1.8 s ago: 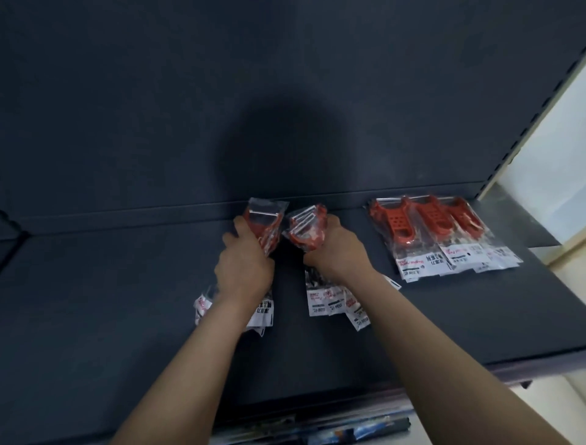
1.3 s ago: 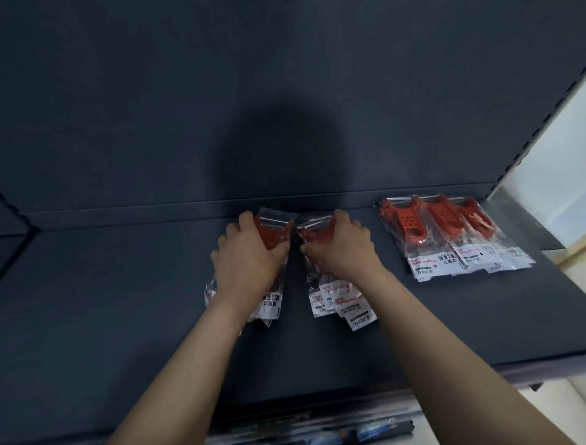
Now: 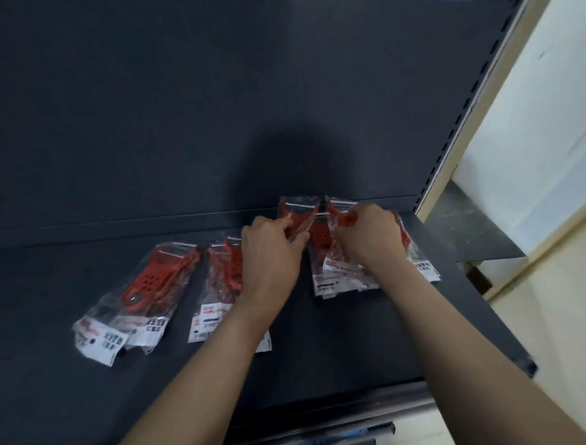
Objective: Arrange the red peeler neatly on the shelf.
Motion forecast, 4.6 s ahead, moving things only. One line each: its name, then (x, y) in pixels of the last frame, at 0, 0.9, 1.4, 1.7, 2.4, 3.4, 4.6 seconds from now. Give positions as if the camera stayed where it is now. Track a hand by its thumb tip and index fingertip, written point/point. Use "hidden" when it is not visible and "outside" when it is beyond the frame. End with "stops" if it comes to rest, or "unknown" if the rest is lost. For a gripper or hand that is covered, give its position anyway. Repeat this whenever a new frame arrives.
red peeler in clear bag: (293, 231) (331, 236) (333, 238) (330, 239) (326, 242) hidden hidden
red peeler in clear bag: (346, 229) (368, 231) (368, 234) (366, 234) (362, 236) hidden hidden
red peeler in clear bag: (154, 283) (154, 283) (154, 283) (154, 283) (159, 280) (326, 222) (332, 229)
red peeler in clear bag: (235, 273) (235, 273) (235, 273) (235, 273) (237, 273) (378, 220) (369, 232)
left hand: (306, 229)/(293, 217) (339, 223)/(333, 236) (320, 229)/(318, 217) (308, 231)/(309, 218) (161, 287)/(148, 269) (338, 220)/(333, 211) (342, 225)/(330, 215)
right hand: (337, 215)/(347, 228) (356, 225)/(360, 227) (386, 219)/(369, 215) (379, 220)/(370, 216) (219, 267)/(234, 264) (376, 215)/(376, 214) (396, 228)/(392, 225)

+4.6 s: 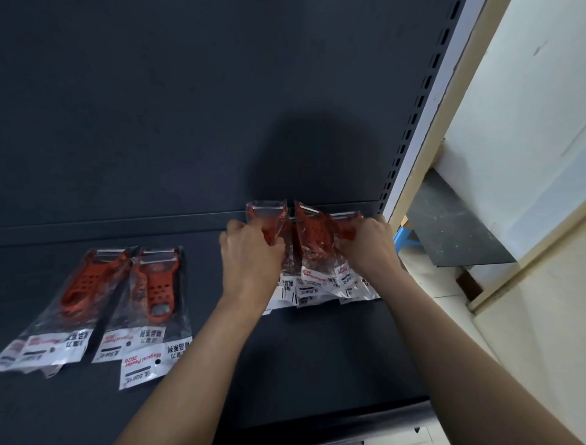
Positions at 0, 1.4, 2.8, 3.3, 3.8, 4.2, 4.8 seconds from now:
red peeler in clear bag: (267, 239) (264, 251) (264, 251) (264, 251) (264, 251) hidden hidden
red peeler in clear bag: (318, 240) (305, 243) hidden hidden hidden hidden hidden
red peeler in clear bag: (84, 289) (84, 289) (279, 222) (309, 237) (319, 233) (307, 239) (294, 237)
red peeler in clear bag: (159, 292) (147, 294) (346, 233) (355, 242) (355, 240) (344, 240) (323, 240)
left hand: (277, 235)/(267, 223) (154, 261)/(155, 247) (284, 224)/(278, 209) (320, 237)/(308, 236) (310, 219)/(305, 216) (235, 229)/(235, 217) (90, 298)/(81, 289)
right hand: (346, 237)/(345, 233) (205, 233)/(209, 221) (349, 220)/(355, 230) (350, 221)/(359, 234) (355, 212)/(352, 223) (290, 200)/(294, 192) (116, 289)/(143, 263)

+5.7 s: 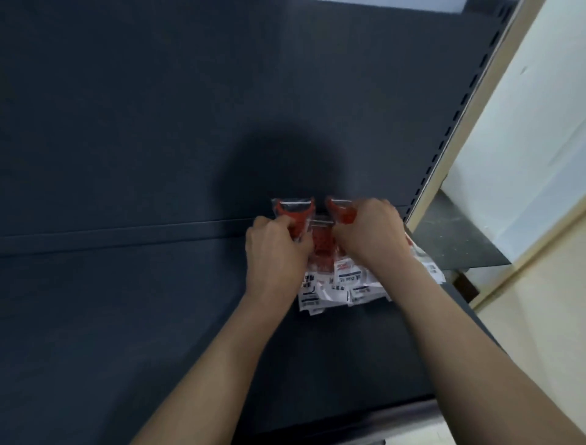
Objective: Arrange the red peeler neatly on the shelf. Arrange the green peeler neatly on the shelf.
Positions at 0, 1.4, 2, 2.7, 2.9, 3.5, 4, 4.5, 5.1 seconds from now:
red peeler in clear bag: (293, 231) (324, 240) (330, 242) (316, 256) (312, 261) hidden hidden hidden hidden
left hand: (307, 228)/(302, 227) (332, 248)/(329, 231) (334, 238)/(315, 223) (234, 272)/(226, 255) (137, 313)/(129, 290) unknown
right hand: (341, 227)/(347, 233) (348, 231)/(348, 226) (353, 231)/(352, 224) (271, 250)/(275, 227) (187, 283)/(193, 250) outside unknown

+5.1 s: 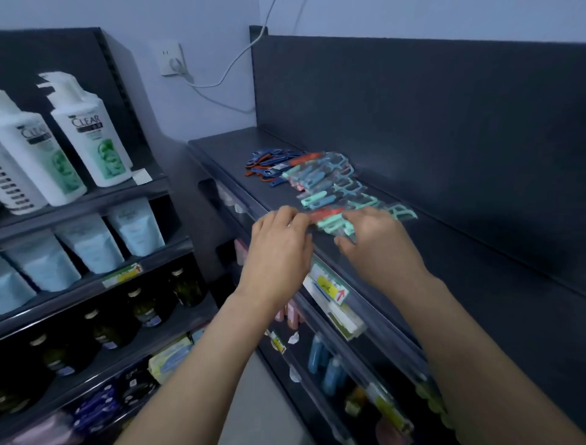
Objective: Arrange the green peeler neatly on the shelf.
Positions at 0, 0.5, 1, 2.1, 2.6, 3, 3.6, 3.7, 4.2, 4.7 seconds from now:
red peeler in clear bag: (304, 160) (304, 160) (304, 160) (302, 147) (352, 203) (361, 220) (366, 226) (372, 228) (377, 232) (403, 242)
red peeler in clear bag: (322, 216) (322, 216) (314, 221) (331, 230) (380, 233) (375, 234) (373, 232) (379, 235) (385, 239) (409, 254)
bunch of bagged green peelers: (353, 218) (353, 218) (353, 218) (353, 218) (353, 218) (353, 218) (348, 218) (350, 220) (354, 221) (365, 213)
green peeler in clear bag: (381, 218) (381, 218) (381, 218) (381, 218) (381, 218) (381, 218) (379, 216) (379, 217) (378, 223) (394, 234)
left hand: (305, 233)/(308, 217) (281, 188)/(286, 178) (294, 170)/(298, 165) (298, 149)/(293, 141) (347, 199)/(350, 185) (355, 217)/(363, 202) (350, 205)/(350, 198) (355, 212)/(355, 203) (356, 226)/(357, 200) (358, 211)/(359, 203)
right hand: (337, 234)/(345, 217) (307, 196)/(318, 195) (309, 190)/(326, 187) (325, 211)/(339, 199) (370, 212)/(401, 198) (370, 209)/(395, 210) (356, 212)/(384, 208) (362, 213)/(389, 206) (365, 217)/(393, 215) (391, 226)/(423, 232)

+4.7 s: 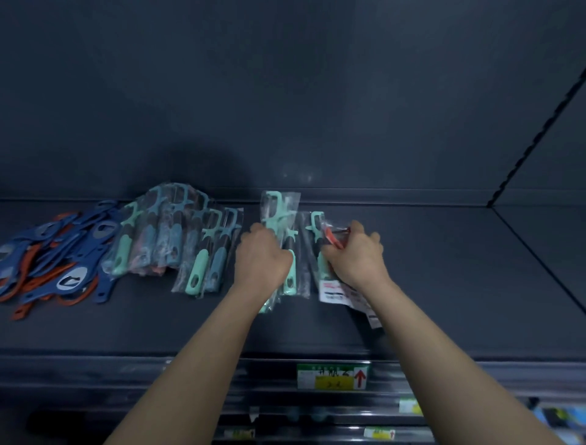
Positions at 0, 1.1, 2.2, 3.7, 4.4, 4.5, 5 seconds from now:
red peeler in clear bag: (337, 251) (453, 246) outside outside outside outside outside
red peeler in clear bag: (348, 259) (464, 251) outside outside outside outside outside
bunch of bagged green peelers: (277, 246) (388, 232) outside outside outside stops
green peeler in clear bag: (320, 248) (440, 236) outside outside outside stops
left hand: (275, 253)/(269, 241) (398, 241)/(390, 231) outside outside outside outside outside
right hand: (322, 246)/(349, 229) (440, 260)/(472, 218) outside outside outside outside outside

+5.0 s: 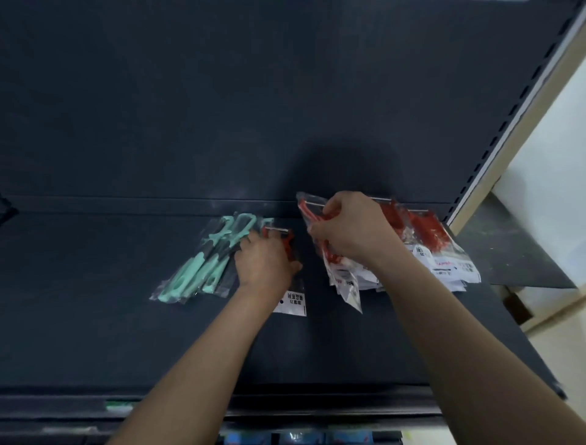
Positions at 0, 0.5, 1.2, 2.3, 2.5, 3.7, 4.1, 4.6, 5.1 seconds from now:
red peeler in clear bag: (280, 259) (306, 221) (400, 216) (399, 221) (404, 219) (391, 218) stops
red peeler in clear bag: (325, 235) (372, 224) (464, 231) (437, 229) (436, 229) (431, 226) stops
bunch of bagged green peelers: (203, 260) (203, 260) (203, 260) (203, 260) (203, 260) (205, 257) (209, 256) (217, 249) (219, 253)
green peeler in clear bag: (271, 262) (271, 262) (271, 262) (271, 262) (271, 262) (267, 257) (274, 256) (303, 251) (300, 251)
left hand: (298, 258)/(269, 235) (314, 219)/(299, 208) (414, 211)/(395, 201) (423, 217)/(394, 204) (422, 207)/(392, 192) (230, 246)/(220, 239) (215, 244)/(217, 244) (234, 226)/(231, 233) (240, 232)/(244, 233)
right hand: (308, 226)/(321, 220) (361, 211)/(367, 211) (450, 215)/(451, 222) (433, 220)/(433, 222) (440, 212)/(437, 220) (254, 251)/(273, 242) (272, 259)/(281, 246) (306, 251)/(306, 243) (277, 245)/(283, 242)

